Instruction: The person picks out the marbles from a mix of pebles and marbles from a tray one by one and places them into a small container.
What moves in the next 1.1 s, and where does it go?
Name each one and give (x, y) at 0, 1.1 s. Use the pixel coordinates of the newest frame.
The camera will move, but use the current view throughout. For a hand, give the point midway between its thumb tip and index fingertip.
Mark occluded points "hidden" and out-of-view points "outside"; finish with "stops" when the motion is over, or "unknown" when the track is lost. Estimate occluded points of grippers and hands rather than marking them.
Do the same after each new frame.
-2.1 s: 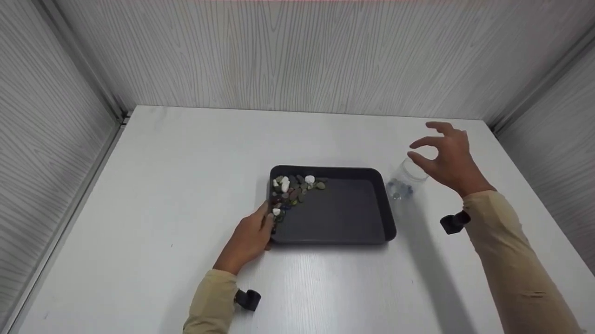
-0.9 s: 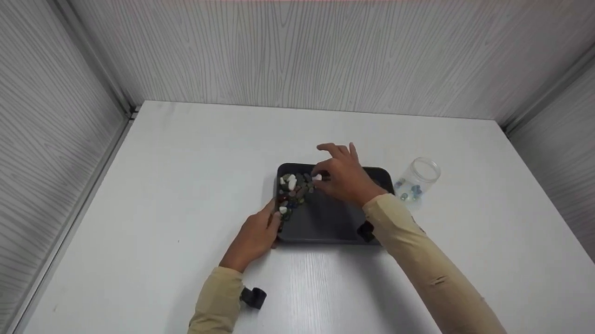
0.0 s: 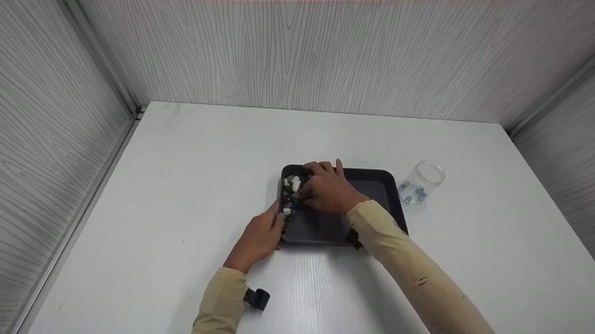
green glass marble: (302, 199) (337, 181)
right hand: (301, 197) (334, 177)

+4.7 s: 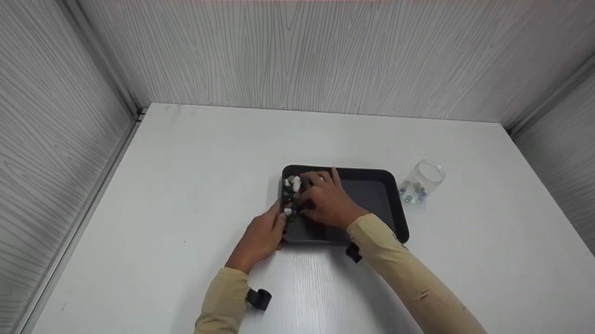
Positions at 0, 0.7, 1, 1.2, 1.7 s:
light blue glass marble: (298, 208) (348, 176) (391, 160) (415, 155) (431, 168)
right hand: (297, 203) (345, 173) (388, 158) (412, 154) (435, 156)

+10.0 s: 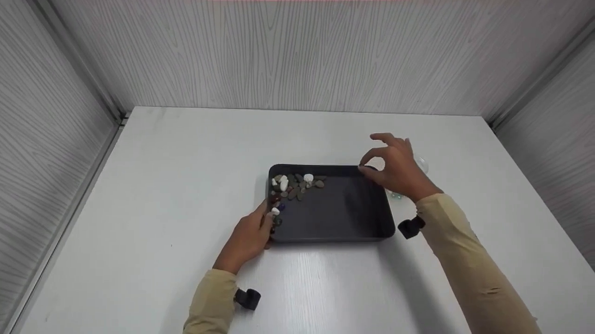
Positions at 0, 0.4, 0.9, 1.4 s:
clear green glass marble: (361, 167) (405, 155) hidden hidden
right hand: (358, 165) (401, 153) (413, 149) (351, 159)

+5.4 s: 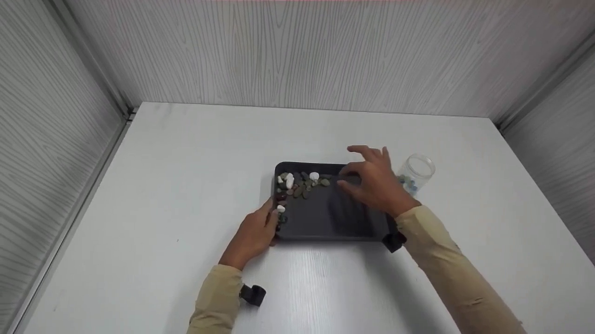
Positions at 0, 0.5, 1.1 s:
right hand: (336, 177) (290, 199) (281, 209)

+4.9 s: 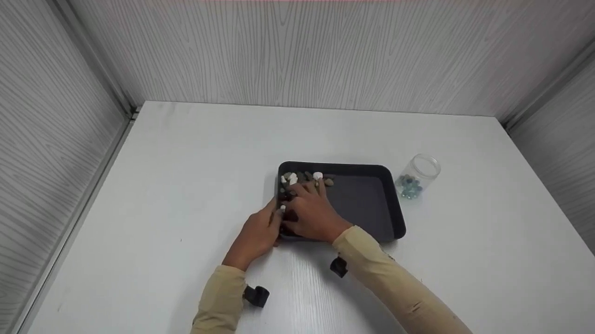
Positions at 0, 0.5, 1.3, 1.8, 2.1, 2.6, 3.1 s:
dark green glass marble: (283, 222) (283, 221) (360, 173) (418, 157) (430, 158) hidden hidden
right hand: (280, 212) (281, 213) (357, 172) (415, 156) (428, 155) (425, 152) (353, 164)

